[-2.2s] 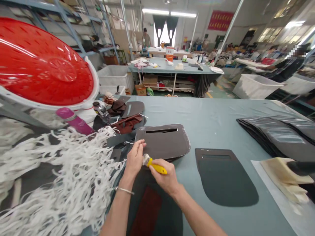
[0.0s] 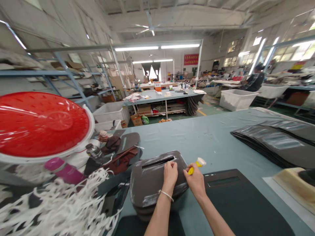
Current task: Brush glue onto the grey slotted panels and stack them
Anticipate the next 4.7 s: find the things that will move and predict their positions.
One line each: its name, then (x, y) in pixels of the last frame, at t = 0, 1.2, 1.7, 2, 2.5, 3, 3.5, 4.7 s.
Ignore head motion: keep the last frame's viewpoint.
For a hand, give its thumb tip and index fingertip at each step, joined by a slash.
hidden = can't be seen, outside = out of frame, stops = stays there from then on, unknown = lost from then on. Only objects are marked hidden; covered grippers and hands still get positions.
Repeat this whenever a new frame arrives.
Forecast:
yellow-handled glue brush: (195, 167) (196, 170) (239, 181) (264, 195) (288, 202) (275, 196) (274, 195) (270, 192)
grey slotted panel: (157, 178) hidden hidden (246, 218) (259, 221) (254, 218) (251, 215) (249, 215)
right hand: (187, 171)/(189, 168) (191, 179)/(189, 173) (238, 176)/(231, 177) (260, 193)/(258, 195) (280, 204)/(281, 206) (270, 199)/(269, 198) (269, 198)/(268, 197) (266, 197)/(266, 195)

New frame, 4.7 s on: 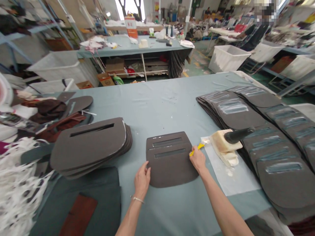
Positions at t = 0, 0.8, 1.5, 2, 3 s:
yellow-handled glue brush: (197, 149) (197, 149) (199, 149) (164, 170) (162, 179)
dark green fabric piece with brown patch: (81, 206) (81, 206) (81, 206) outside (144, 207)
left hand: (149, 169)/(148, 162) (148, 169)/(148, 162) (142, 173)/(138, 165) (107, 212)/(108, 210) (143, 204)/(142, 198)
right hand: (192, 153)/(193, 151) (194, 154)/(193, 151) (195, 153)/(196, 151) (157, 182)/(157, 181) (157, 192)/(154, 191)

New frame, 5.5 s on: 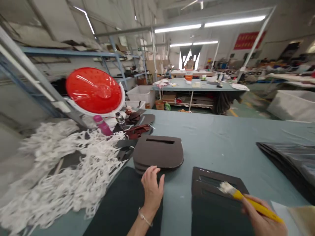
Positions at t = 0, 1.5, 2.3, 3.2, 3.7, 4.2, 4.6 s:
yellow-handled glue brush: (246, 201) (141, 165) (170, 144) (188, 153) (187, 153) (250, 212) outside
grey slotted panel: (158, 151) (158, 151) (158, 151) (155, 152) (167, 153) (192, 211) outside
left hand: (163, 176)/(161, 169) (135, 149)/(140, 146) (142, 156)/(146, 151) (167, 147)/(169, 147) (166, 147)/(170, 145) (179, 186)/(182, 179) (204, 230)/(195, 223)
right hand: (248, 201)/(247, 199) (139, 164)/(139, 164) (167, 141)/(167, 143) (183, 151)/(184, 148) (179, 151)/(180, 153) (238, 205)/(241, 209) outside

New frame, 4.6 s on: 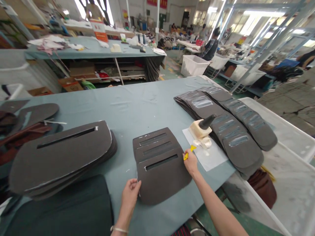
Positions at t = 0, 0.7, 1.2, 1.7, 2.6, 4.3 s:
yellow-handled glue brush: (190, 152) (187, 148) (188, 148) (187, 149) (154, 167) hidden
grey slotted panel: (164, 176) (166, 171) (165, 173) (166, 172) (156, 157) (156, 157)
dark green fabric piece: (66, 211) (66, 211) (66, 211) (66, 211) outside (157, 173)
left hand: (142, 180)/(138, 181) (144, 179)/(141, 172) (143, 179)/(140, 173) (142, 180)/(140, 172) (94, 233)/(96, 230) (124, 197)/(123, 187)
right hand: (185, 155)/(184, 154) (183, 151)/(183, 150) (184, 151)/(183, 150) (183, 151)/(183, 150) (147, 180)/(149, 177) unknown

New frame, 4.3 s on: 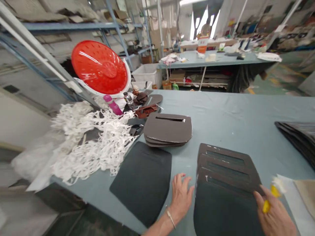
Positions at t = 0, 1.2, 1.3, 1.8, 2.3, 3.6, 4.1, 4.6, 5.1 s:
yellow-handled glue brush: hidden (196, 115) (196, 123) (145, 135) (160, 118) (197, 114) (193, 123) (242, 177) outside
grey slotted panel: (168, 128) (168, 128) (168, 128) (168, 128) (168, 128) (168, 128) (163, 128) (172, 166) outside
left hand: (190, 187)/(191, 179) (162, 136)/(164, 131) (163, 137)/(164, 131) (145, 122)/(149, 120) (154, 129)/(155, 124) (166, 126)/(169, 125) (182, 116)/(183, 120) (164, 144)/(168, 138) (210, 213)/(203, 207)

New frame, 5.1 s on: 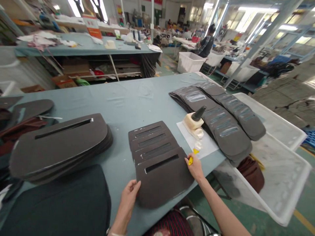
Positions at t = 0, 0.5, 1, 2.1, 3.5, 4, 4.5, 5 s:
yellow-handled glue brush: (194, 154) (190, 154) (189, 154) (189, 153) (188, 154) (185, 143) (177, 131) (176, 133)
left hand: (141, 181)/(140, 182) (143, 180)/(138, 174) (141, 181)/(139, 173) (142, 180)/(139, 174) (143, 180)/(141, 173) (132, 167)/(128, 164) (137, 151)/(130, 150) (142, 158)/(138, 148)
right hand: (186, 158)/(188, 159) (185, 156)/(186, 156) (184, 156)/(185, 156) (184, 157)/(185, 156) (184, 157)/(184, 156) (181, 146)/(181, 146) (172, 137)/(173, 134) (171, 137)/(172, 135)

